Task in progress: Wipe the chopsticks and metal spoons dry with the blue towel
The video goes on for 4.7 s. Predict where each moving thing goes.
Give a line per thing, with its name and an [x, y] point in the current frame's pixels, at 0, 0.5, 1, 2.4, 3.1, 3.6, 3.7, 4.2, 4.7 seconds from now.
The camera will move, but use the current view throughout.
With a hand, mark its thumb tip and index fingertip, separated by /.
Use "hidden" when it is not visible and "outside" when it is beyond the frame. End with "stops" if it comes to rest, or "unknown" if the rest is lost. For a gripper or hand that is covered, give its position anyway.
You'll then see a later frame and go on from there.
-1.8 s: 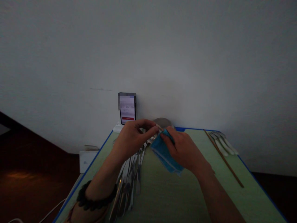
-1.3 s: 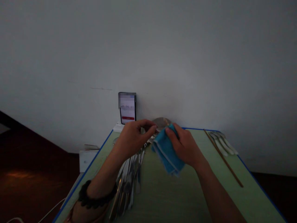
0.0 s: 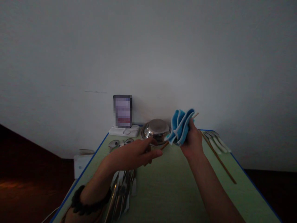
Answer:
blue towel: [180, 126] [169, 130] [163, 123] [185, 114] [185, 115] [181, 116] [181, 115] [179, 116] [177, 117]
wooden chopstick: [177, 133] [172, 134] [168, 129] [165, 133] [163, 138] [163, 138] [162, 136] [161, 135] [157, 131]
left hand: [162, 152]/[160, 151] [166, 158]/[159, 143] [157, 129]/[151, 143] [146, 151]/[142, 159] [139, 163]/[136, 166] [139, 163]/[136, 165] [139, 156]/[135, 163] [143, 150]/[138, 158] [146, 136]/[143, 143]
right hand: [191, 116]/[182, 116] [183, 122]/[179, 118] [179, 118]/[173, 114] [188, 117]/[186, 111] [193, 115]/[188, 111] [189, 116]/[185, 112] [189, 116]/[185, 113] [186, 116]/[184, 112] [184, 117]/[182, 113]

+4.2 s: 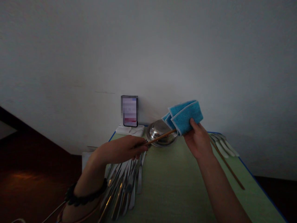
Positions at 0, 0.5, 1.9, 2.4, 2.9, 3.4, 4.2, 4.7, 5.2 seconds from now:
blue towel: [184, 116] [182, 117] [162, 124] [164, 123] [165, 125] [163, 131] [164, 128] [164, 129] [165, 126]
wooden chopstick: [166, 134] [163, 131] hidden hidden hidden [160, 129] [149, 133] stops
left hand: [149, 148]/[144, 156] [152, 135]/[149, 142] [156, 135]/[147, 113] [158, 131]/[154, 126] [159, 132]/[154, 129] [151, 135]/[152, 129] [153, 135]/[152, 130] [154, 134]/[153, 131] [157, 133]/[151, 130]
right hand: [191, 117]/[189, 113] [189, 118]/[187, 114] [172, 133]/[171, 125] [176, 127]/[172, 121] [178, 128]/[173, 124] [185, 127]/[181, 125] [183, 129]/[177, 127] [182, 129]/[177, 128] [182, 129]/[177, 124]

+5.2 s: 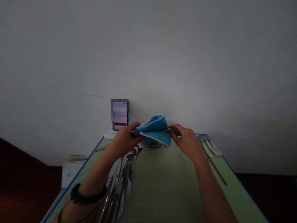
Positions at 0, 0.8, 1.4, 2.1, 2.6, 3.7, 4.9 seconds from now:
blue towel: [155, 130] [154, 133] [151, 129] [166, 124] [164, 126] [174, 125] [178, 138]
wooden chopstick: [137, 138] [137, 139] [140, 136] [157, 136] [158, 139] [164, 137] [164, 142]
left hand: [147, 137]/[141, 134] [145, 138]/[141, 136] [145, 134]/[140, 134] [155, 139]/[152, 146] [155, 143]/[153, 152] [153, 144]/[151, 153] [155, 148]/[153, 153]
right hand: [172, 132]/[167, 128] [169, 136]/[170, 134] [173, 130]/[172, 126] [175, 124]/[174, 118] [175, 122]/[171, 121] [186, 121]/[178, 119] [178, 132]/[180, 134]

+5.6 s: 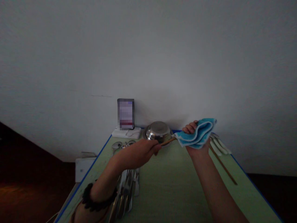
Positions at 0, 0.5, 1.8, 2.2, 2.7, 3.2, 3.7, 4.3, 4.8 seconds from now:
blue towel: [197, 134] [184, 137] [182, 136] [183, 135] [183, 134] [183, 134] [181, 134] [172, 126] [180, 122]
wooden chopstick: [174, 138] [171, 141] [165, 141] [166, 139] [166, 139] [165, 139] [164, 138] [166, 132] [169, 131]
left hand: [161, 146]/[156, 156] [158, 146]/[156, 153] [153, 147]/[151, 153] [154, 147]/[152, 153] [154, 147]/[153, 152] [154, 147]/[151, 153] [153, 146]/[149, 154] [146, 140]/[143, 145] [151, 138]/[149, 144]
right hand: [200, 123]/[199, 124] [187, 127]/[188, 129] [183, 129]/[185, 133] [185, 126]/[186, 129] [183, 126]/[185, 130] [184, 125]/[184, 131] [183, 125]/[182, 131] [187, 119]/[180, 117] [193, 119]/[188, 114]

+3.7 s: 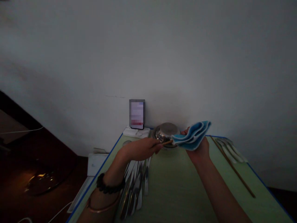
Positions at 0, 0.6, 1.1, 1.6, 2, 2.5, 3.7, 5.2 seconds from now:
blue towel: [193, 136] [182, 127] [191, 124] [203, 136] [192, 130] [178, 129] [181, 136] [214, 122]
wooden chopstick: [175, 139] [177, 133] [180, 133] [181, 138] [183, 135] [178, 135] [168, 125] [163, 123]
left hand: [164, 146]/[159, 154] [157, 139]/[154, 145] [162, 138]/[160, 144] [168, 142]/[162, 152] [167, 145]/[163, 154] [163, 147]/[162, 134] [156, 132]/[153, 138] [153, 131]/[152, 137]
right hand: [194, 127]/[193, 133] [199, 121]/[191, 118] [205, 121]/[200, 116] [205, 126]/[203, 127] [203, 123]/[198, 121] [188, 124]/[184, 120] [195, 129]/[194, 129] [220, 121]/[225, 114]

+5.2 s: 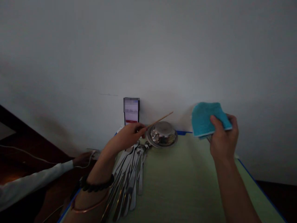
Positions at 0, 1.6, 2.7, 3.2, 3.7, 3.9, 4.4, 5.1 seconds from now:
blue towel: [208, 120] [179, 123] [186, 127] [175, 129] [192, 127] [189, 128] [198, 127] [195, 126]
wooden chopstick: [158, 121] [165, 135] [176, 138] [179, 134] [180, 138] [184, 136] [187, 137] [184, 138]
left hand: [148, 129]/[147, 136] [165, 136]/[159, 146] [162, 149]/[158, 155] [164, 147]/[161, 152] [168, 148]/[167, 154] [174, 143]/[175, 149] [176, 146]/[174, 154] [172, 145]/[168, 158]
right hand: [213, 118]/[218, 112] [186, 120]/[179, 120] [195, 124]/[191, 121] [189, 124]/[182, 122] [200, 123]/[196, 123] [199, 123]/[194, 123] [208, 121]/[203, 119] [205, 121]/[200, 120]

